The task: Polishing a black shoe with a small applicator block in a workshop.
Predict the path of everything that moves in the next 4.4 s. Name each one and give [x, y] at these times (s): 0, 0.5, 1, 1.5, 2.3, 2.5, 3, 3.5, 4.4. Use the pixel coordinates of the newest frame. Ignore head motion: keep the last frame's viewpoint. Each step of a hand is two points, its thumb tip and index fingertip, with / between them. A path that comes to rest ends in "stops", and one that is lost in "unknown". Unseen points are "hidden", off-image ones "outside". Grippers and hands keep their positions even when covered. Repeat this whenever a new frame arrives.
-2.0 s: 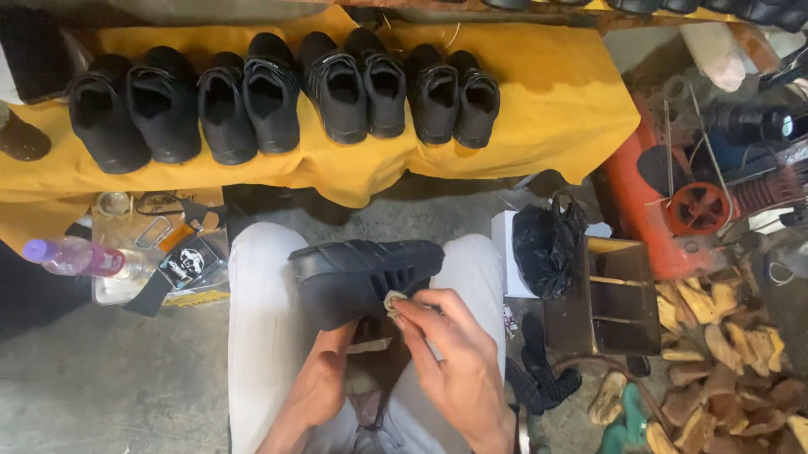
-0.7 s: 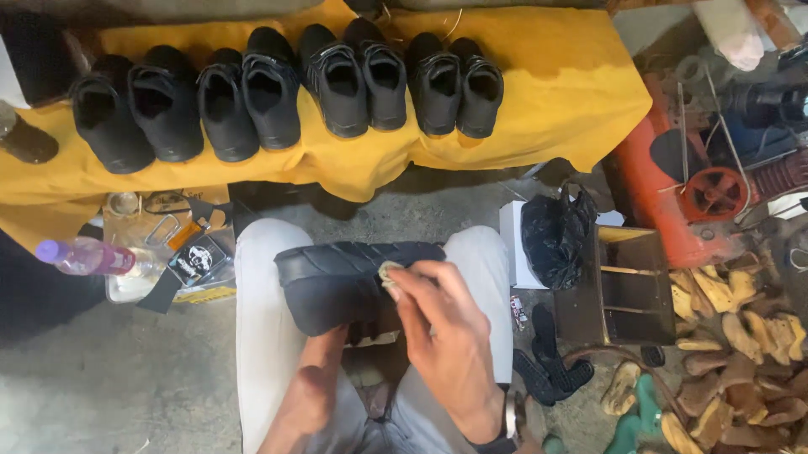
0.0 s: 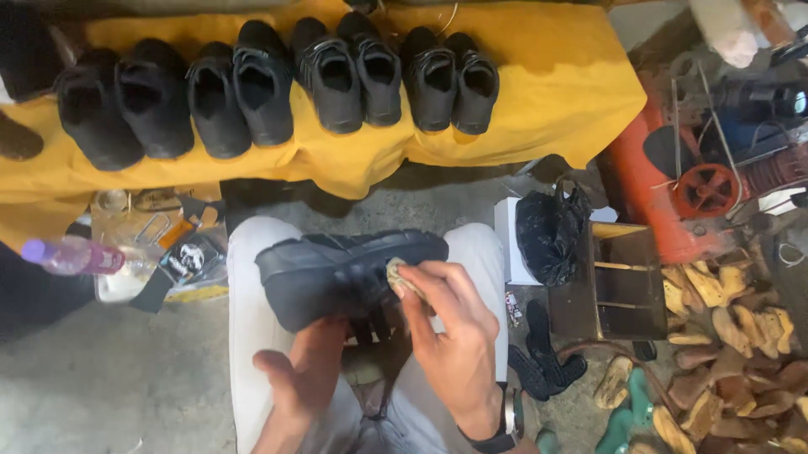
black strap shoe: [343, 275] [353, 278] [352, 281] [354, 289] [351, 288] [354, 285] [351, 284] [341, 283] [284, 286]
small beige applicator block: [399, 274] [405, 272] [418, 274] [413, 269] [421, 270] [397, 295] [381, 292] [392, 291] [346, 293]
left hand: [268, 362]/[352, 292] [315, 376]/[365, 301] [340, 389]/[371, 296] [351, 394]/[377, 307] [352, 353]/[383, 326] [327, 401]/[381, 321] [355, 384]/[381, 312] [323, 397]/[355, 301] [313, 335]/[294, 341]
right hand: [408, 283]/[400, 269] [409, 287]/[403, 274] [413, 290]/[412, 274] [414, 290]/[404, 271] [418, 287]/[415, 267] [397, 306]/[391, 283] [396, 311]/[381, 286] [408, 310]/[391, 289] [351, 301]/[341, 285]

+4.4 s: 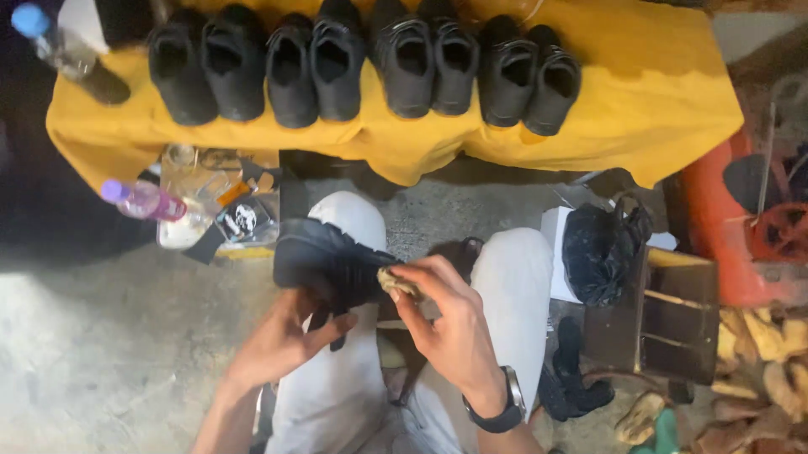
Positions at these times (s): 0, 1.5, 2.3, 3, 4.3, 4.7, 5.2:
black strap shoe: [331, 262] [335, 325] [331, 327] [331, 327] [330, 320] stops
small beige applicator block: [395, 281] [378, 268] [381, 264] [380, 268] [290, 412] [288, 419] [323, 362]
left hand: [352, 316]/[333, 318] [355, 258]/[343, 286] [348, 253]/[331, 291] [347, 254]/[328, 292] [348, 249]/[319, 280] stops
right hand: [399, 291]/[392, 272] [384, 283]/[379, 276] [389, 275]/[378, 260] [390, 276]/[376, 268] [310, 424]/[294, 409] [304, 427]/[294, 413] [336, 370]/[328, 353]

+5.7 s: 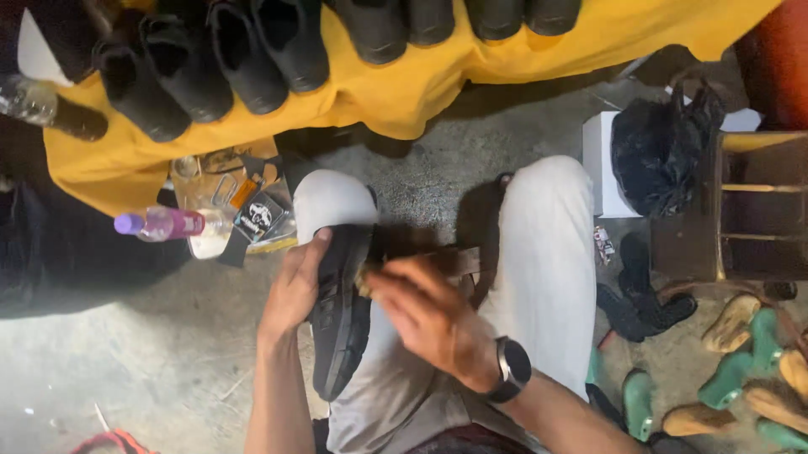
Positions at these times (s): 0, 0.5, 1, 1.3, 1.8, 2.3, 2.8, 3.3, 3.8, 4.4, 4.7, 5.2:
black strap shoe: [341, 309] [342, 309] [346, 306] [346, 305] [347, 307] [348, 313] [347, 315] [349, 310] [346, 313] [349, 309] [273, 311] [322, 250]
small beige applicator block: [366, 279] [362, 288] [345, 338] [335, 375] [321, 408] [372, 241] [355, 296] [350, 338] [353, 320] [352, 299] [440, 317] [501, 221]
left hand: [328, 235]/[332, 262] [328, 231]/[318, 269] [328, 234]/[314, 271] [328, 235]/[316, 272] [330, 234]/[315, 272] [341, 238]/[333, 284] [337, 238]/[331, 282] [340, 238]/[320, 277] [339, 237]/[320, 277] [340, 238]/[334, 280] [288, 231]/[310, 234] [293, 178]/[298, 200]
right hand: [384, 288]/[369, 272] [374, 303]/[362, 286] [362, 351]/[345, 338] [355, 398]/[338, 381] [341, 412]/[323, 401] [374, 242]/[369, 230] [367, 308]/[357, 297] [356, 350]/[349, 324] [365, 335]/[358, 314] [370, 319]/[363, 311] [447, 332]/[446, 315] [503, 228]/[504, 205]

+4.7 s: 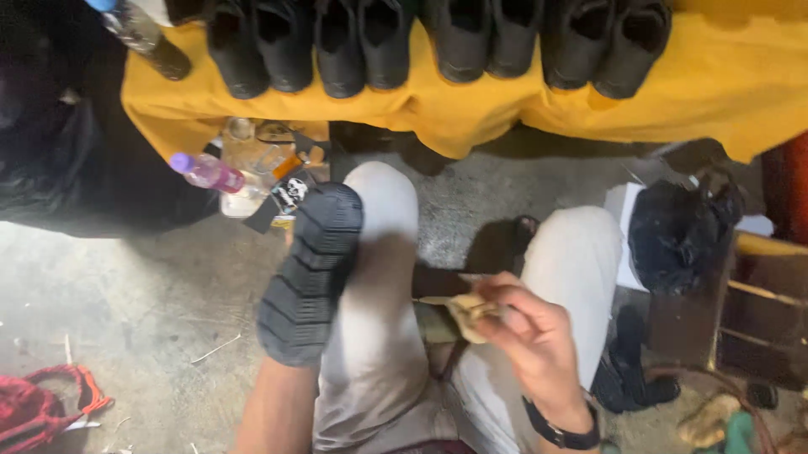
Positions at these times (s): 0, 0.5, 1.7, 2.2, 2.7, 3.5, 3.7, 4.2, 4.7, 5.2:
black strap shoe: [309, 272] [372, 227] [419, 236] [400, 209] [417, 213] [407, 240] [434, 229] [427, 175] [410, 257] [434, 234]
small beige applicator block: [470, 314] [539, 243] [502, 235] [504, 235] [505, 236] [504, 234] [508, 235] [531, 239] [476, 281] [540, 253]
left hand: [344, 202]/[359, 210] [365, 154]/[364, 175] [434, 152]/[449, 163] [420, 133]/[444, 139] [402, 143]/[422, 129] [410, 156]/[434, 166] [406, 176]/[415, 182] [427, 237]/[391, 240] [429, 351]/[374, 318] [409, 258]/[409, 218]
right hand: [473, 330]/[477, 313] [539, 250]/[544, 229] [499, 240]/[503, 226] [500, 239]/[504, 227] [500, 240]/[503, 229] [499, 239]/[504, 227] [497, 241]/[504, 228] [526, 245]/[533, 227] [482, 286]/[476, 262] [534, 262]/[540, 242]

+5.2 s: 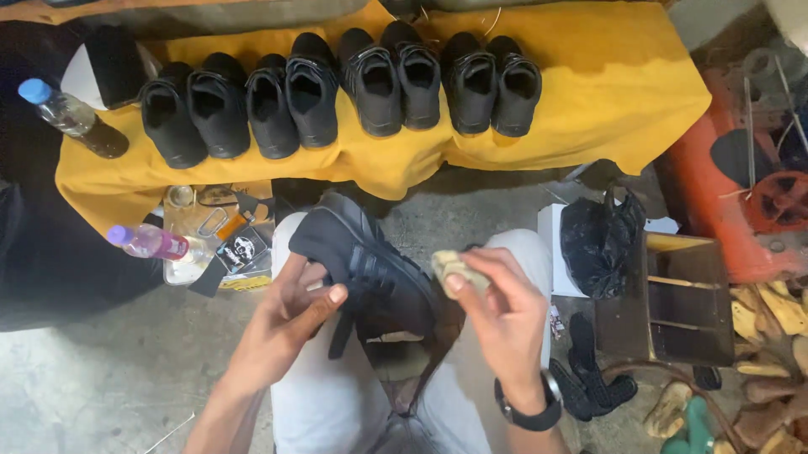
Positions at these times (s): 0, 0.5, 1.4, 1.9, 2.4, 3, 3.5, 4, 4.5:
black strap shoe: [364, 267] [334, 257] [360, 327] [324, 343] [276, 349] [333, 280] [307, 251] [365, 263] [378, 279]
small beige applicator block: [454, 270] [414, 273] [434, 249] [405, 240] [298, 284] [405, 246] [374, 269] [358, 292] [343, 316]
left hand: [343, 291]/[341, 257] [328, 320]/[296, 278] [307, 358]/[318, 348] [370, 408]/[338, 380] [332, 365]/[321, 396] [358, 318]/[339, 343] [300, 229]/[286, 267] [398, 218]/[362, 229] [407, 240]/[381, 247]
right hand: [450, 279]/[453, 261] [420, 281]/[410, 265] [440, 251]/[436, 242] [407, 243]/[405, 238] [316, 288]/[299, 275] [417, 259]/[407, 247] [377, 277]/[375, 264] [366, 304]/[353, 292] [355, 323]/[343, 310]

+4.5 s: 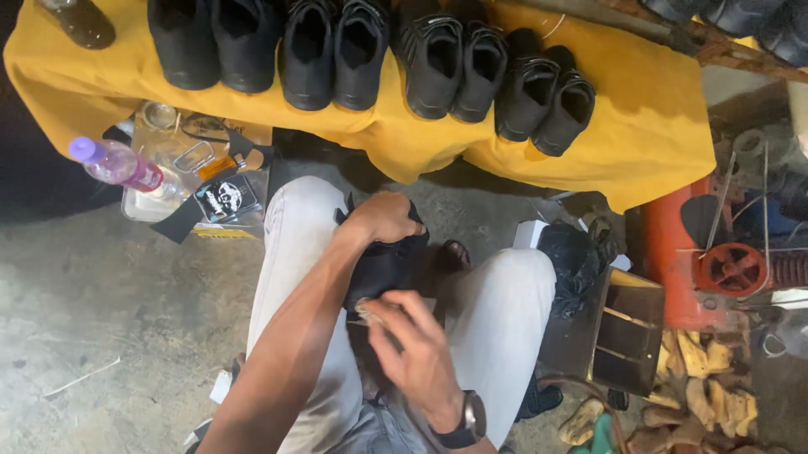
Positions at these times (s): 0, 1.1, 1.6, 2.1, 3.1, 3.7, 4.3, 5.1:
black strap shoe: [384, 265] [388, 264] [431, 239] [286, 306] [317, 286] [321, 284] [326, 292] [338, 272]
small beige applicator block: [366, 309] [426, 275] [505, 267] [414, 285] [398, 313] hidden hidden hidden
left hand: [424, 232]/[393, 232] [434, 229]/[398, 231] [399, 211]/[384, 222] [189, 316]/[234, 314] [246, 299]/[268, 294] [273, 300]/[278, 316] [253, 291]/[281, 290] [241, 287]/[323, 279]
right hand: [378, 318]/[368, 302] [427, 286]/[422, 271] [503, 275]/[502, 261] [419, 294]/[416, 277] [400, 325]/[399, 309] [331, 328]/[335, 337] [329, 347]/[337, 346] [323, 332]/[337, 346]

